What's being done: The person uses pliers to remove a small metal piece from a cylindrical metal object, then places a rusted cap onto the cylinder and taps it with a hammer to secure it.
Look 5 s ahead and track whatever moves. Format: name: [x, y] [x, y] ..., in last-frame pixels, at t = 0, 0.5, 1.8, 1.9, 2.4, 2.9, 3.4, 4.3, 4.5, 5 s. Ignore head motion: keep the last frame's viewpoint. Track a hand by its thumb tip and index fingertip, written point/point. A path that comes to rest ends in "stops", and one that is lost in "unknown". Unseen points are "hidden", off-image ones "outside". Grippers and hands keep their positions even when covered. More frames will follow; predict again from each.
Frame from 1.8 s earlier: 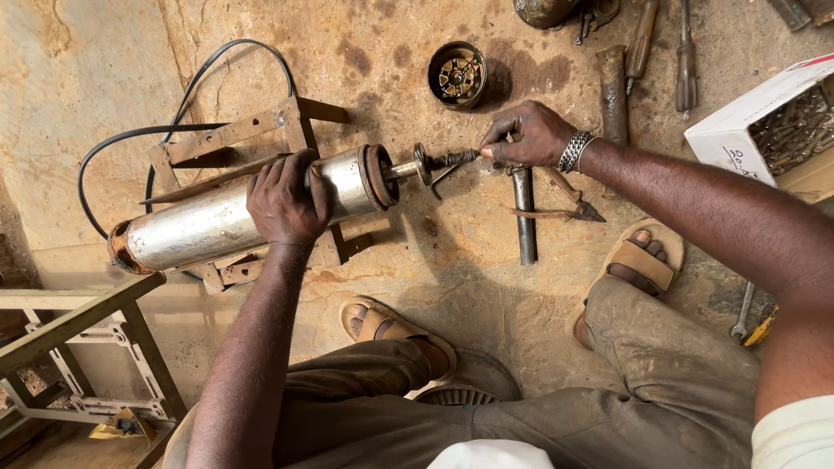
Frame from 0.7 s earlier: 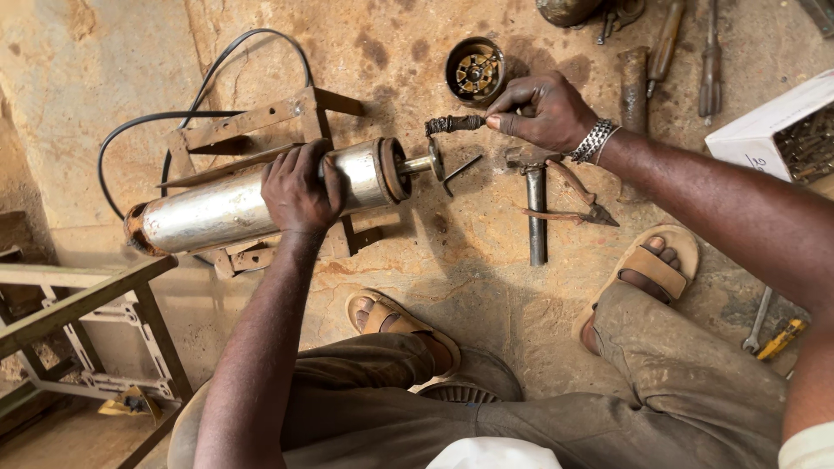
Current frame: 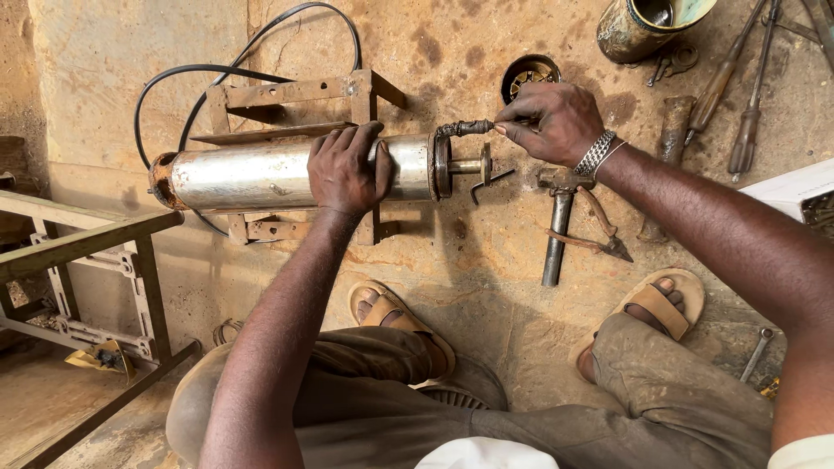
thin stick with greasy rag tip: [477, 126] [475, 188] [486, 158] [493, 150] [481, 110] [485, 177] [476, 120] stops
left hand: [382, 143]/[376, 123] [382, 142]/[375, 121] [388, 138]/[380, 115] [389, 136]/[380, 114] [390, 132]/[379, 106] [387, 133]/[379, 107] [382, 130]/[374, 107] [381, 128]/[369, 100] stops
right hand: [504, 128]/[512, 123] [494, 194]/[499, 187] [499, 155]/[490, 142] [496, 143]/[490, 130] [509, 106]/[503, 101] [512, 173]/[512, 168] [501, 115]/[502, 111] stops

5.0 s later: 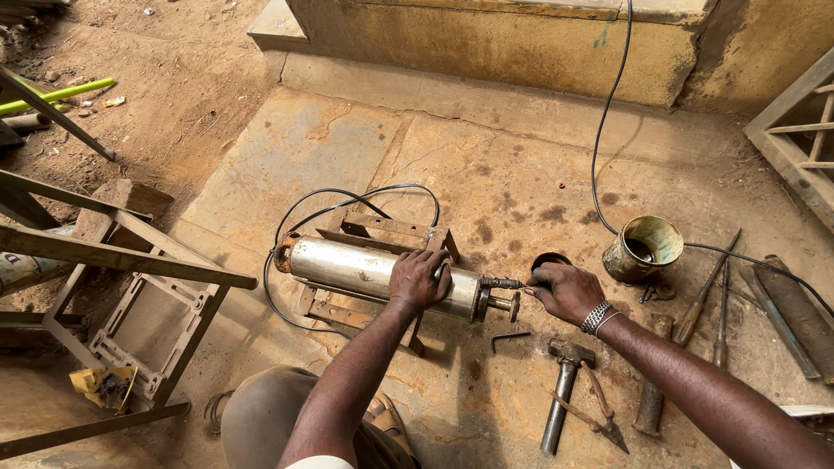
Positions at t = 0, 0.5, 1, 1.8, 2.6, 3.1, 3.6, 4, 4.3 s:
thin stick with greasy rag tip: [512, 284] [512, 284] [511, 285] [511, 283] [511, 284] [512, 284] [511, 286] [511, 291] [507, 334]
right hand: [532, 291]/[538, 289] [533, 291]/[537, 289] [531, 291]/[537, 290] [531, 291]/[536, 288] [530, 291]/[537, 289] [530, 291]/[535, 290] [529, 292]/[535, 291] [531, 300]/[535, 296] [529, 327]/[529, 327]

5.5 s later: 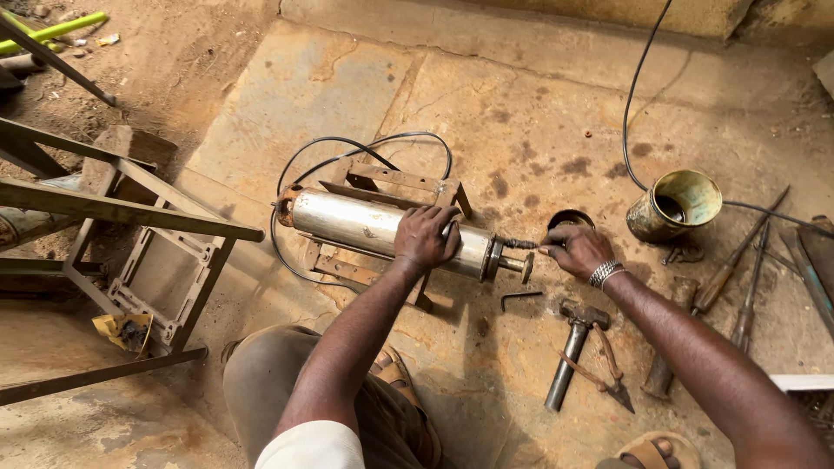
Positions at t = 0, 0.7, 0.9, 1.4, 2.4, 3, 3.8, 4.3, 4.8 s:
thin stick with greasy rag tip: [526, 245] [516, 289] [523, 266] [524, 244] [510, 289] [513, 283] [519, 271] stops
right hand: [541, 249]/[544, 249] [530, 295]/[534, 293] [535, 275]/[541, 276] [539, 253]/[545, 255] [526, 295]/[528, 293] [534, 283]/[534, 269] [541, 268]/[531, 258] stops

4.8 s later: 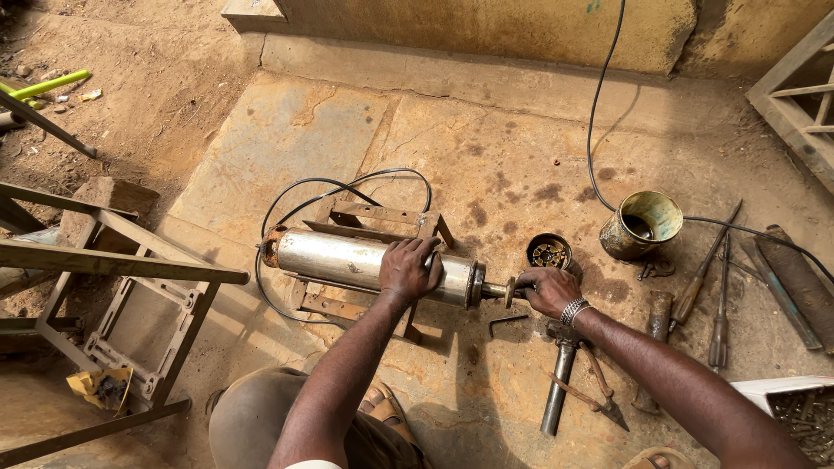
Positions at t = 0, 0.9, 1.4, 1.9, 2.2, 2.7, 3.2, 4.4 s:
thin stick with greasy rag tip: [504, 292] [502, 289] [503, 289] [505, 288] [505, 286] [506, 281] [506, 280] [510, 269]
right hand: [523, 287]/[512, 282] [520, 285]/[511, 271] [523, 286]/[514, 277] [519, 284]/[513, 275] [519, 282]/[514, 279] [523, 276]/[519, 279] [524, 273]/[515, 269] [526, 267]/[528, 265]

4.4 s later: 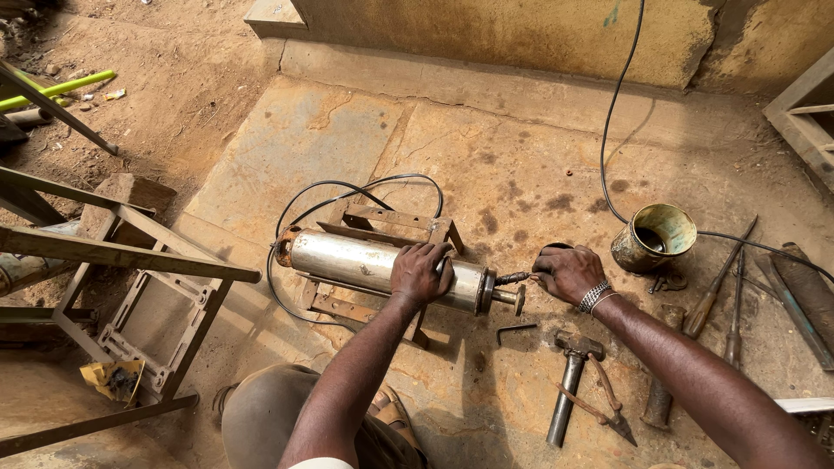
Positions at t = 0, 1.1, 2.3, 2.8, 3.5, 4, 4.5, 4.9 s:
thin stick with greasy rag tip: [520, 276] [521, 275] [559, 244] [583, 272] [540, 260] [530, 274] [513, 325] [507, 327]
right hand: [536, 275]/[538, 273] [541, 280]/[544, 274] [587, 252]/[590, 247] [588, 282]/[591, 280] [547, 279]/[554, 272] [561, 280]/[557, 282] [524, 327]/[525, 328] [511, 329]/[514, 329]

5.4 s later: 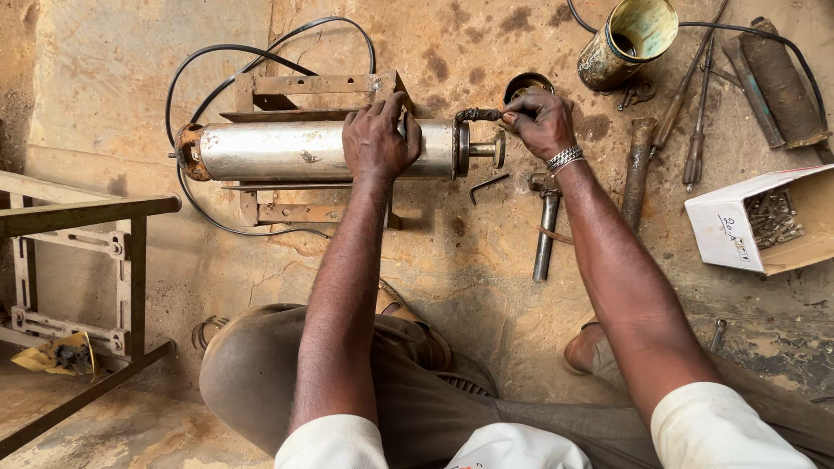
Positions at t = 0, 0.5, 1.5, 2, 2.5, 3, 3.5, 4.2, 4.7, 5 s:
thin stick with greasy rag tip: [489, 115] [491, 153] [490, 165] [652, 33] [642, 8] stops
rusted metal end cap: [528, 89] [528, 89] [528, 89] [528, 89] [528, 89] [525, 105] outside [574, 135] [527, 155] [517, 154]
left hand: [404, 118]/[402, 101] [408, 122]/[404, 104] [411, 123]/[404, 102] [409, 122]/[406, 103] [407, 129]/[405, 106] [404, 133]/[400, 112] [407, 133]/[401, 110] [408, 133]/[402, 114] [417, 136]/[405, 114] [420, 137]/[410, 118]
right hand: [499, 108]/[499, 106] [520, 145]/[514, 153] [510, 170]/[512, 171] [683, 44]/[690, 38] [574, 58]/[585, 40] [488, 107]/[561, 79] [784, 28]/outside [626, 121]/[598, 100] [541, 142]/[542, 119] [530, 142]/[532, 119]

